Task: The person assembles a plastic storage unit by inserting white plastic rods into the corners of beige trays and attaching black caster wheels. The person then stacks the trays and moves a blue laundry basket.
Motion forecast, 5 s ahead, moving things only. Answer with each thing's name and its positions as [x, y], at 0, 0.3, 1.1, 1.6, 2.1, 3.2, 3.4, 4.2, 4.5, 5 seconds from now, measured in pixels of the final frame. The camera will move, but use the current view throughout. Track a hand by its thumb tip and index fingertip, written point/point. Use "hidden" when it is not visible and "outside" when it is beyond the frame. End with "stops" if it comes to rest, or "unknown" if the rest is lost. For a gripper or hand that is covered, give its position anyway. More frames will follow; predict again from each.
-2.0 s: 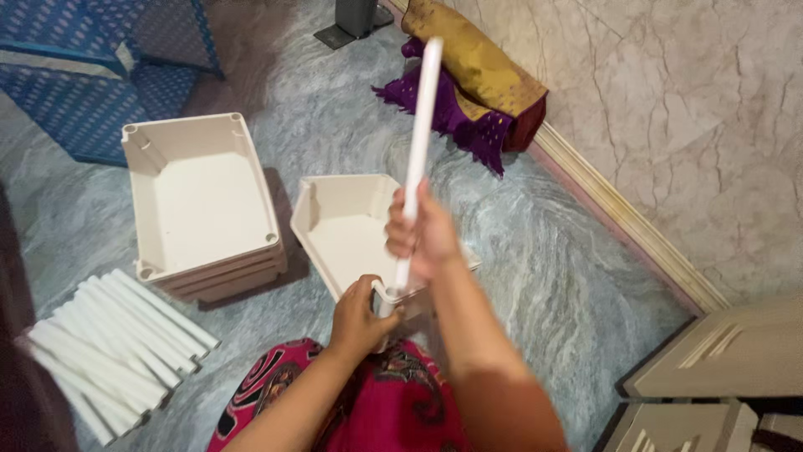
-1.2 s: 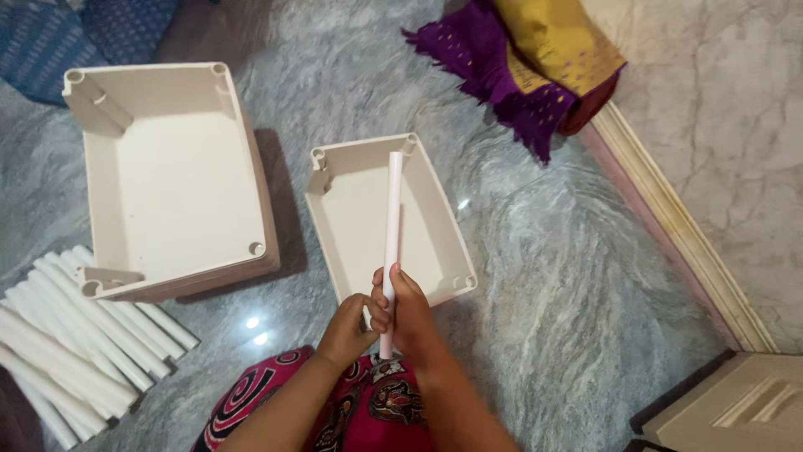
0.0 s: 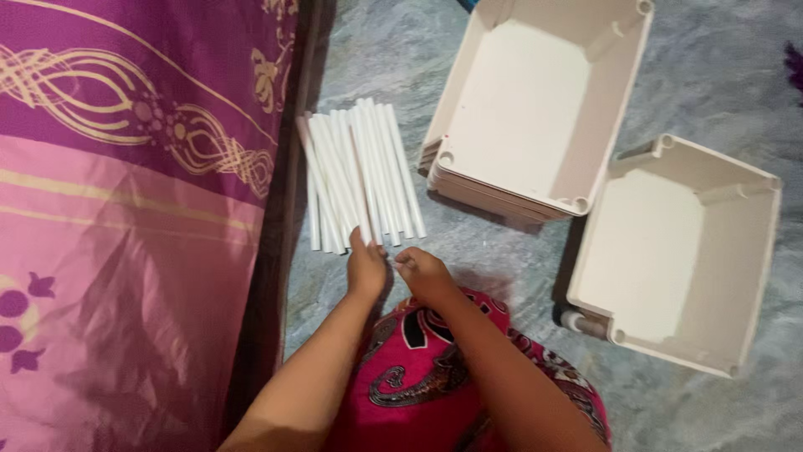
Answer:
beige plastic tray: [675, 255] [675, 255] [667, 246] [671, 281] [659, 342] [664, 367] [630, 353] [708, 407] [686, 377] [719, 339]
black caster wheel with white stem: [582, 324] [582, 324] [582, 324] [623, 348] [637, 391] [594, 451] outside outside outside [718, 449]
black caster wheel with white stem: hidden hidden hidden [635, 429] outside outside outside hidden hidden outside
black caster wheel with white stem: hidden hidden hidden hidden hidden hidden [563, 357] [606, 397] [619, 410] [636, 409]
black caster wheel with white stem: hidden hidden hidden [598, 210] [585, 283] [582, 285] [513, 288] [541, 336] [549, 350] hidden
left hand: [371, 243]/[359, 229] [379, 234]/[359, 215] [503, 316]/[508, 302] [618, 368]/[604, 319] [630, 405]/[610, 362] [624, 429]/[614, 433] outside outside/[703, 393] [701, 399]/[646, 379] [670, 353]/[651, 345]
right hand: [400, 267]/[400, 260] [414, 267]/[412, 260] [576, 321]/[593, 314] [692, 332]/[684, 331] [719, 354]/[708, 361] [753, 387]/[737, 390] [765, 392]/[735, 392] [788, 391]/[773, 399] [792, 383]/outside [716, 384]/[683, 381]

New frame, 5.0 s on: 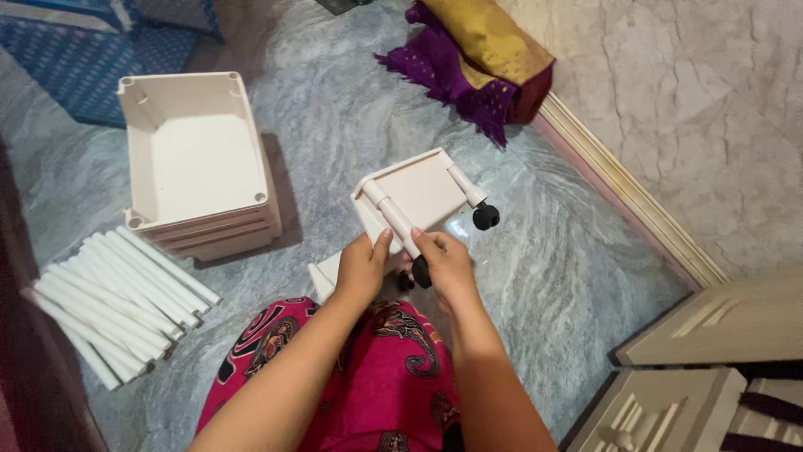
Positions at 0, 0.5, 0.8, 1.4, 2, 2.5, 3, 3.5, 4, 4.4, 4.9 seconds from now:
beige plastic tray: [404, 207] [398, 205] [380, 205] [356, 189] [330, 209] [334, 211] [343, 217] [347, 233] stops
black caster wheel with white stem: [415, 256] [406, 255] [411, 247] [416, 257] [426, 274] [426, 280] [428, 287] stops
black caster wheel with white stem: [478, 205] [469, 201] [451, 189] [429, 162] [400, 175] [403, 186] [405, 190] [407, 209] [404, 208] [407, 205] [403, 199]
black caster wheel with white stem: [404, 280] [398, 280] [396, 278] [394, 245] [393, 243] [396, 240] [400, 243] [402, 273] [393, 279] stops
black caster wheel with white stem: hidden hidden hidden [348, 298] [353, 297] [354, 295] [363, 292] [339, 309] [333, 318] stops
left hand: [387, 232]/[390, 238] [376, 231]/[381, 240] [362, 226]/[359, 240] [330, 225]/[339, 223] [298, 247]/[306, 247] [305, 259]/[306, 255] [267, 246]/[238, 237] [371, 206]/[371, 176] [370, 215]/[368, 183] [375, 216]/[373, 182] [371, 209]/[368, 176]
right hand: [417, 230]/[412, 244] [405, 237]/[408, 237] [404, 252]/[417, 242] [430, 244]/[418, 244] [417, 289]/[432, 279] [416, 293]/[431, 279] [398, 178]/[398, 177] [407, 197]/[413, 210] stops

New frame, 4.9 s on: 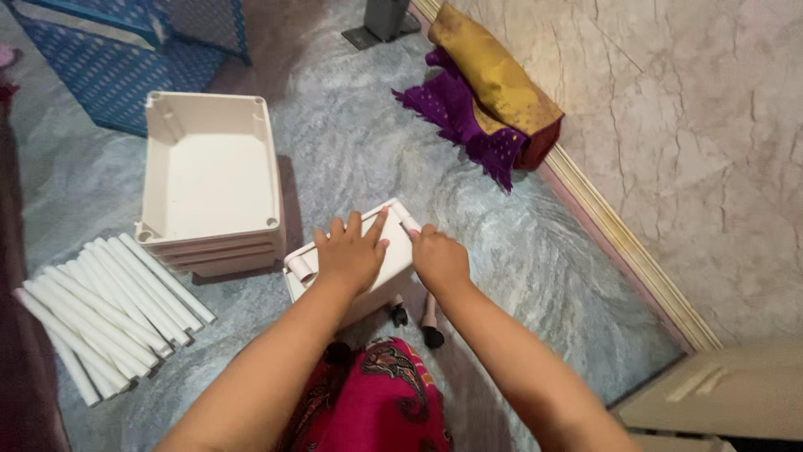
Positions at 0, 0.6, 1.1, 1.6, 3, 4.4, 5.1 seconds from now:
black caster wheel with white stem: [415, 234] [414, 235] [427, 245] [427, 254] [425, 248] [431, 265] [432, 269]
right hand: [415, 234]/[429, 245] [422, 233]/[431, 237] [438, 238]/[440, 246] [433, 232]/[433, 247] [424, 258]/[443, 259] [433, 255]/[435, 261] [433, 267]/[437, 264]

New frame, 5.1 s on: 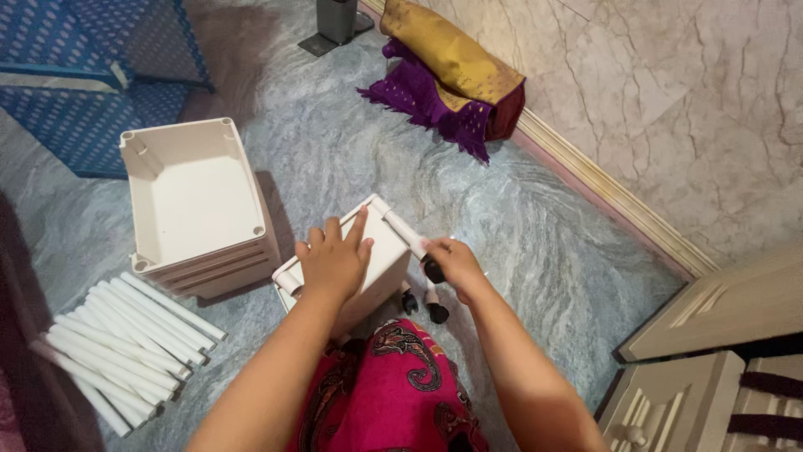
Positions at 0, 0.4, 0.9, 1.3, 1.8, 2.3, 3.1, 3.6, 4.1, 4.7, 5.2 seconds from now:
beige plastic tray: [348, 266] [344, 266] [349, 265] [360, 253] [368, 246] [361, 271] [348, 258] [327, 269] [324, 269] stops
black caster wheel with white stem: [422, 254] [433, 261] [453, 268] [457, 297] [447, 297] [452, 292] stops
black caster wheel with white stem: [409, 299] [409, 299] [409, 299] [409, 299] [409, 299] [423, 277] [428, 256] [411, 270] [413, 265] [408, 258] [409, 268]
left hand: [368, 244]/[361, 211] [366, 244]/[359, 210] [365, 243]/[360, 211] [369, 238]/[362, 206] [370, 237]/[363, 207] [344, 229]/[337, 230] [327, 254]/[327, 239] [386, 259]/[383, 229] [386, 258]/[384, 230] [378, 253]/[374, 225] [379, 250]/[374, 225]
right hand: [418, 249]/[424, 247] [428, 272]/[438, 256] [453, 275]/[458, 264] [446, 308]/[464, 311] [436, 307]/[454, 308] [433, 278]/[443, 274] [420, 255]/[430, 254] [413, 258]/[414, 271] [411, 258]/[421, 269] [400, 256]/[415, 259] [410, 251]/[413, 263]

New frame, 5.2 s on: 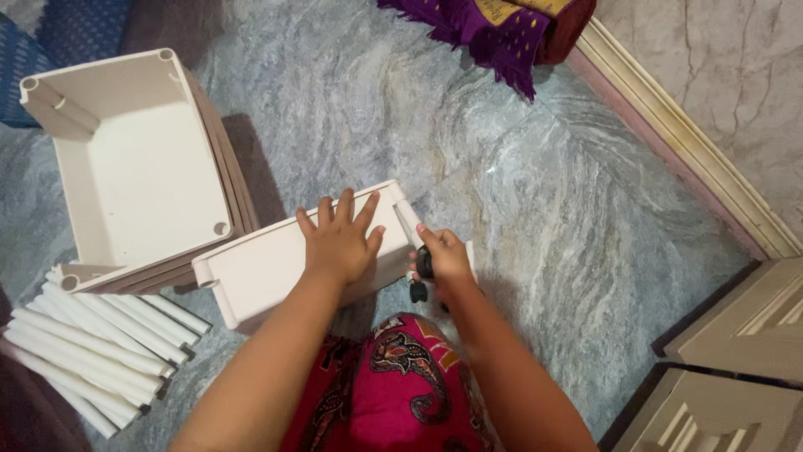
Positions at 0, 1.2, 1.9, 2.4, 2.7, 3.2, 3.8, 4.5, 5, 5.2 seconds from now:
beige plastic tray: [305, 257] [305, 261] [305, 264] [311, 261] [309, 260] [308, 260] [314, 259] [334, 244] [389, 242] [392, 238]
black caster wheel with white stem: [419, 246] [423, 243] [426, 247] [430, 257] [429, 249] [428, 255] [446, 255] [483, 260] [488, 267] [488, 267]
black caster wheel with white stem: [418, 289] [418, 289] [418, 289] [418, 289] [418, 289] [418, 289] [418, 289] [426, 277] [463, 233] [473, 228]
left hand: [380, 230]/[373, 194] [383, 235]/[377, 197] [388, 239]/[382, 202] [390, 241]/[386, 201] [389, 237]/[382, 199] [386, 238]/[380, 200] [384, 236]/[378, 200] [393, 234]/[376, 193] [335, 230]/[337, 238] [288, 243]/[304, 241]
right hand: [421, 226]/[425, 239] [413, 244]/[432, 242] [423, 248]/[436, 248] [447, 240]/[440, 248] [418, 255]/[437, 246] [416, 257]/[440, 249] [446, 266]/[455, 268] [475, 266]/[494, 264] [469, 247]/[477, 238] [487, 238]/[477, 228]

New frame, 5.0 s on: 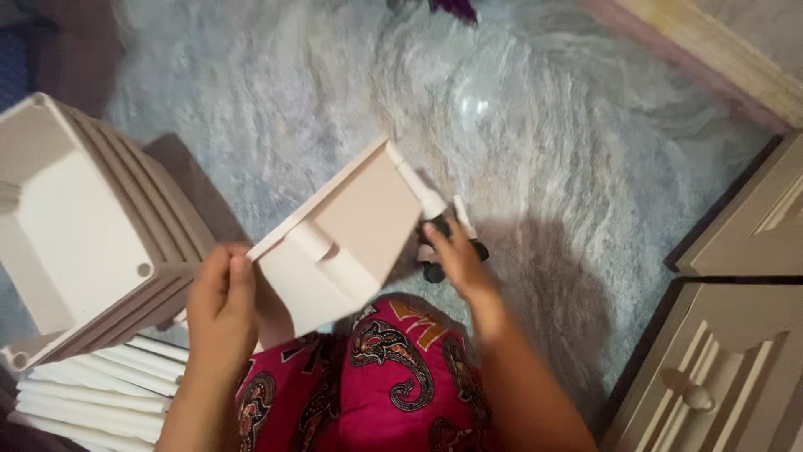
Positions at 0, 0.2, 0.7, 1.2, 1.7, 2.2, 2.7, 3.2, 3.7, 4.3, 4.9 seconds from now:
beige plastic tray: [326, 251] [320, 249] [305, 272] [290, 280] [280, 297] [279, 304] [284, 289] [289, 276] [285, 277] [284, 285] [279, 282]
black caster wheel with white stem: [430, 207] [429, 204] [410, 233] [412, 228] [402, 211] [399, 208] [393, 194] [412, 193] [391, 181] [413, 198] [370, 175]
left hand: [242, 263]/[254, 269] [204, 287]/[224, 278] [202, 277]/[225, 271] [328, 267]/[301, 213] [328, 264]/[305, 209] [324, 263]/[303, 210] [324, 248]/[303, 196] [327, 237]/[299, 184] [324, 235]/[300, 182] [324, 245]/[301, 192] [318, 240]/[291, 188]
right hand: [427, 229]/[438, 214] [427, 223]/[420, 211] [392, 275]/[396, 267] [398, 231]/[392, 249] [373, 239]/[388, 257] [377, 226]/[396, 236] [390, 207]/[399, 212] [395, 175]/[389, 205] [388, 193]/[400, 197] [399, 186]/[391, 203] [376, 188]/[388, 189]

